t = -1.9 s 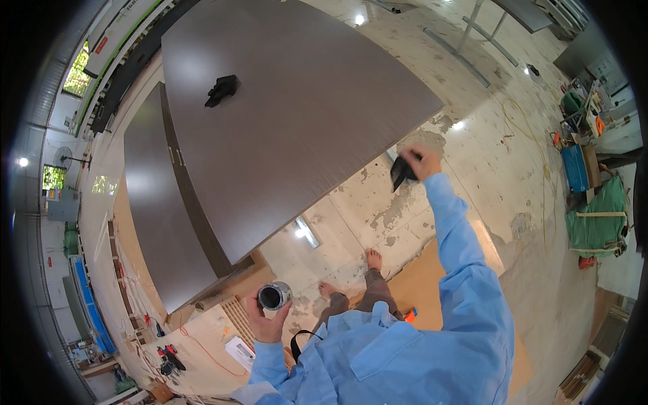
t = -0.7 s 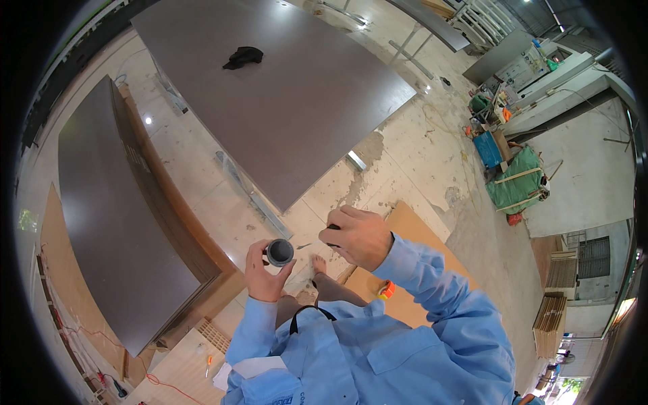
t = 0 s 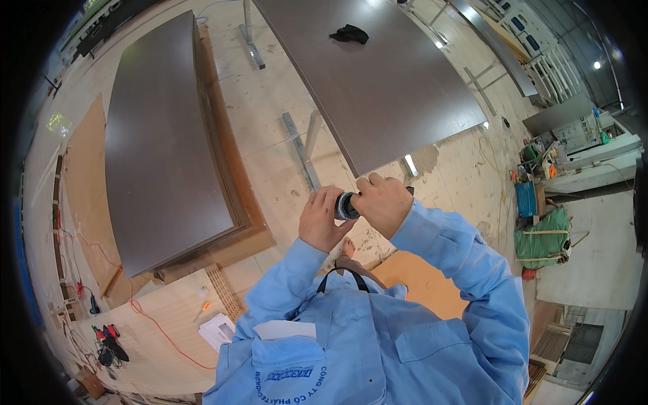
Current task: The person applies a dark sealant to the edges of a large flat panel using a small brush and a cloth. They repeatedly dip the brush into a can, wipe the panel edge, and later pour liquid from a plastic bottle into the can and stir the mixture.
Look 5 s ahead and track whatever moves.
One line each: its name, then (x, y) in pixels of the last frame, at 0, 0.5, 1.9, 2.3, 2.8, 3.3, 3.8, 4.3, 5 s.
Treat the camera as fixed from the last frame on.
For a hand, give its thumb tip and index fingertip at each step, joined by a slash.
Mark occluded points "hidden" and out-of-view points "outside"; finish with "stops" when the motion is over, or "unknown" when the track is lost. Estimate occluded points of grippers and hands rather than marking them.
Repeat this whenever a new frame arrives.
small can of dark sealant: (345, 207) (354, 202) (368, 187) (335, 189) (345, 204) (348, 208) (346, 214) stops
small thin brush: (355, 202) (370, 200) (396, 186) (423, 182) (428, 149) (428, 148) (415, 156) (413, 156) (423, 149)
black wiping cloth: (408, 191) (381, 198) (411, 192) (421, 194) (424, 163) (425, 161) (414, 168) (410, 170) (422, 163)
left hand: (352, 219)/(343, 193) (360, 215)/(349, 190) (374, 199)/(362, 175) (346, 201)/(333, 178) (353, 219)/(344, 194) (356, 222)/(345, 198) (355, 228)/(344, 204) (348, 232)/(337, 207) (354, 230)/(341, 207)
right hand: (371, 208)/(368, 203) (383, 203)/(381, 197) (413, 192)/(412, 185) (421, 183)/(422, 180) (427, 153)/(428, 152) (426, 152)/(427, 151) (415, 158)/(415, 155) (412, 159)/(412, 157) (425, 152)/(424, 150)

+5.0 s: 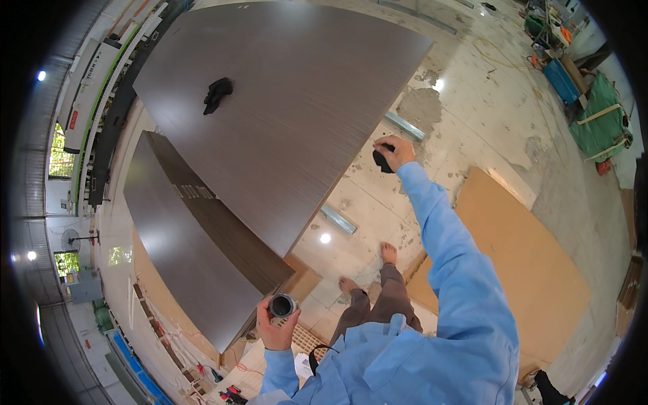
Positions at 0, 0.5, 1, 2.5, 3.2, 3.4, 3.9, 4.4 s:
small can of dark sealant: (281, 307) (283, 307) (280, 312) (273, 318) (265, 323) stops
small thin brush: (374, 142) (349, 184) (359, 176) (336, 208) (330, 216) (333, 213) (317, 234) (323, 229)
black wiping cloth: (383, 159) (357, 200) (366, 192) (346, 223) (340, 231) (341, 228) (329, 245) (332, 242)
left hand: (298, 312)/(275, 299) (301, 313)/(277, 300) (295, 319)/(273, 305) (287, 324)/(265, 311) (281, 327)/(258, 315) (280, 328)/(257, 317) stops
right hand: (378, 145)/(377, 142) (353, 188)/(352, 183) (357, 185)/(356, 181) (336, 219)/(335, 215) (332, 222)/(333, 219) (334, 218)/(334, 214) (325, 234)/(323, 231) (329, 228)/(327, 225)

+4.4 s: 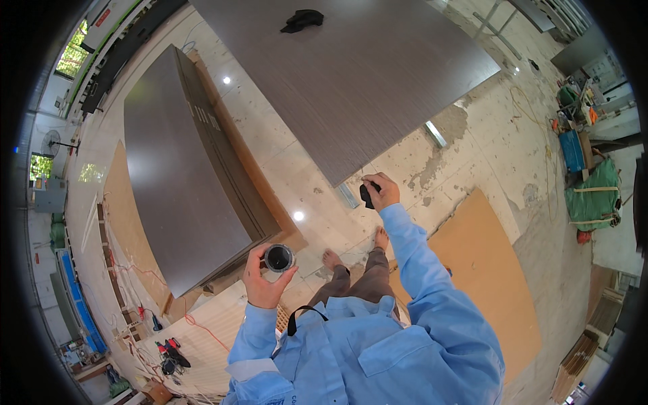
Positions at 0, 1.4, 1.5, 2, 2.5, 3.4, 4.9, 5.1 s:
small thin brush: (362, 179) (349, 188) (342, 192) (342, 195) (343, 196) (348, 194) (355, 188) (374, 175)
black wiping cloth: (368, 194) (356, 202) (350, 207) (350, 209) (351, 209) (363, 201) (362, 205) (372, 197)
right hand: (369, 180)/(368, 176) (353, 193)/(352, 189) (349, 195)/(348, 191) (346, 199)/(346, 195) (349, 197)/(349, 193) (357, 195)/(354, 192) (360, 191)/(359, 187) (373, 183)/(374, 179)

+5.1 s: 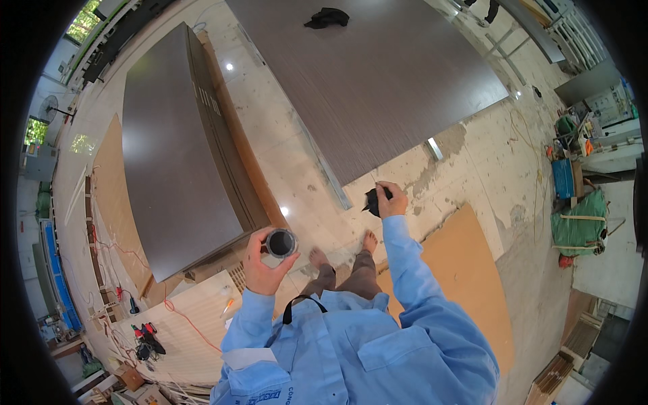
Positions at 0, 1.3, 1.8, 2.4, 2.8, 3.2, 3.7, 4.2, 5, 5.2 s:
small can of dark sealant: (280, 243) (329, 182) (354, 162) (357, 157) (325, 166) (331, 154) (333, 151) (287, 182) (206, 243) (209, 217)
small thin brush: (378, 179) (419, 155) (426, 149) (495, 121) (498, 83) (512, 107) (485, 98) (432, 129) (336, 198) (383, 229)
black wiping cloth: (374, 200) (421, 170) (427, 165) (486, 129) (498, 86) (508, 111) (496, 99) (444, 122) (348, 193) (374, 241)
left hand: (295, 255)/(273, 231) (343, 197)/(324, 166) (366, 179)/(350, 147) (367, 172)/(353, 141) (339, 178)/(319, 150) (344, 168)/(323, 141) (346, 166)/(327, 136) (302, 195)/(279, 171) (218, 249)/(200, 232) (220, 225)/(203, 206)
right hand: (376, 187)/(377, 183) (422, 157)/(421, 156) (430, 153)/(429, 150) (492, 120)/(492, 121) (495, 82)/(497, 81) (512, 104)/(513, 104) (494, 96)/(496, 94) (433, 132)/(435, 128) (346, 206)/(343, 201) (380, 227)/(383, 227)

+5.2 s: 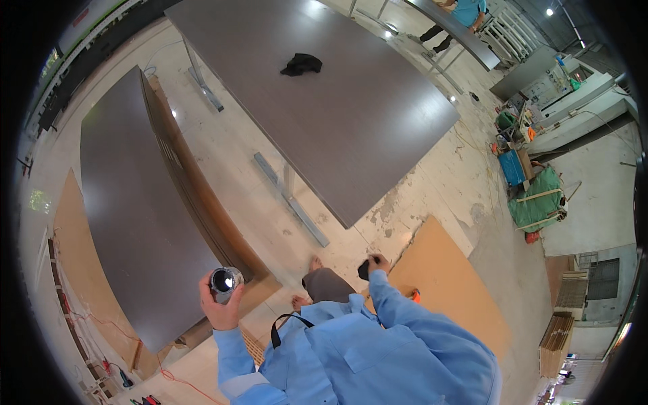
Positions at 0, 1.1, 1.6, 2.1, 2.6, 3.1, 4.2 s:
small can of dark sealant: (225, 281) (290, 126) (296, 96) (279, 90) (266, 95) (266, 107) (387, 278)
small thin brush: (371, 257) (429, 150) (366, 146) (281, 72) (269, 82) (268, 94) (397, 299)
black wiping cloth: (366, 269) (419, 156) (363, 157) (312, 73) (274, 84) (270, 100) (401, 307)
left hand: (239, 287)/(215, 272) (291, 142)/(295, 116) (299, 109)/(299, 88) (274, 101)/(284, 81) (259, 106)/(272, 86) (259, 118)/(272, 98) (375, 289)/(396, 273)
right hand: (368, 256)/(370, 255) (426, 150)/(431, 154) (367, 150)/(370, 148) (285, 81)/(286, 73) (271, 89)/(273, 83) (271, 103)/(273, 95) (392, 310)/(400, 304)

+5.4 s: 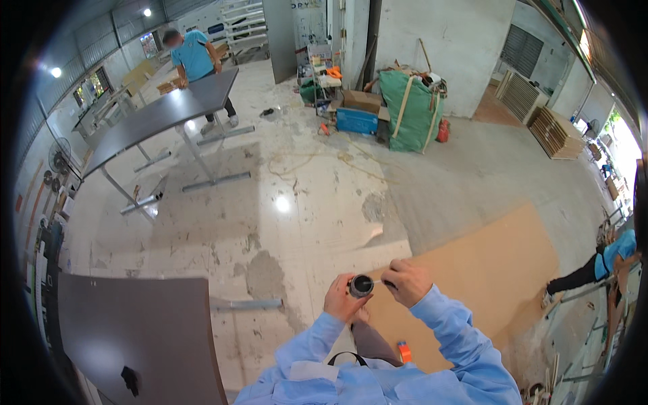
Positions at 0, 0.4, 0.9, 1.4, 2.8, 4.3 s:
small can of dark sealant: (360, 287) (337, 185) (309, 106) (286, 74) (276, 50) (281, 66)
small thin brush: (380, 281) (352, 171) (318, 93) (309, 68) hidden hidden
black wiping cloth: (389, 283) (362, 169) (328, 91) (311, 72) (323, 76) hidden
left hand: (370, 292)/(355, 273) (346, 190)/(331, 179) (315, 109)/(305, 104) (291, 75)/(283, 73) (278, 52)/(275, 50) (282, 67)/(282, 66)
right hand: (390, 283)/(389, 280) (361, 171)/(358, 167) (325, 93)/(324, 91) (310, 68)/(312, 69) (322, 76)/(324, 76) (299, 77)/(305, 76)

